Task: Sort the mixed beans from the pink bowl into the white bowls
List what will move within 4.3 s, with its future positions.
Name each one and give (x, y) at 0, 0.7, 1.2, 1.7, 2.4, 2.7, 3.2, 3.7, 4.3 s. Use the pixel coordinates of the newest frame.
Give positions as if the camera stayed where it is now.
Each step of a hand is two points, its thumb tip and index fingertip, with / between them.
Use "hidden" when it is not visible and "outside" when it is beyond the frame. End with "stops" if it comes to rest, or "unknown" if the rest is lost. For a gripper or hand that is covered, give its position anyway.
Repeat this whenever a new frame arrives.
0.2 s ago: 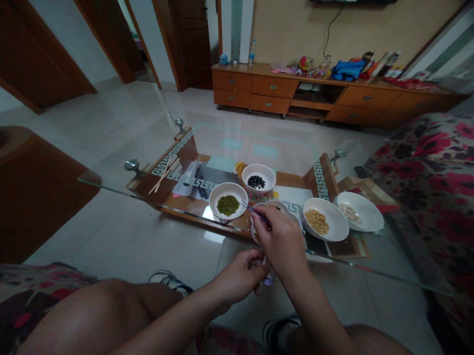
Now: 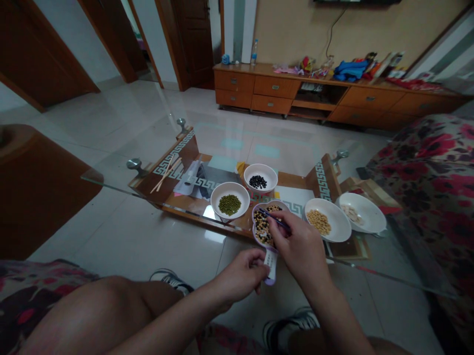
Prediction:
purple tweezers: (275, 220) (275, 241) (276, 241) (269, 223) (280, 240) (276, 240) (273, 240) (272, 238) (265, 218)
right hand: (272, 220)/(269, 215) (276, 242)/(273, 241) (276, 242)/(272, 240) (265, 222)/(261, 217) (280, 240)/(276, 238) (276, 241)/(272, 238) (272, 240)/(269, 238) (273, 239)/(269, 237) (264, 221)/(259, 214)

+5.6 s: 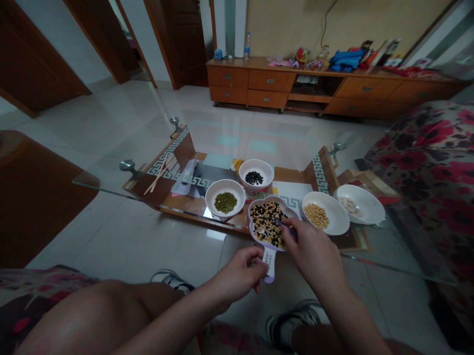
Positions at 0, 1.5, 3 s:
left hand: (272, 267)/(271, 265) (269, 279)/(270, 274) (268, 278)/(272, 273)

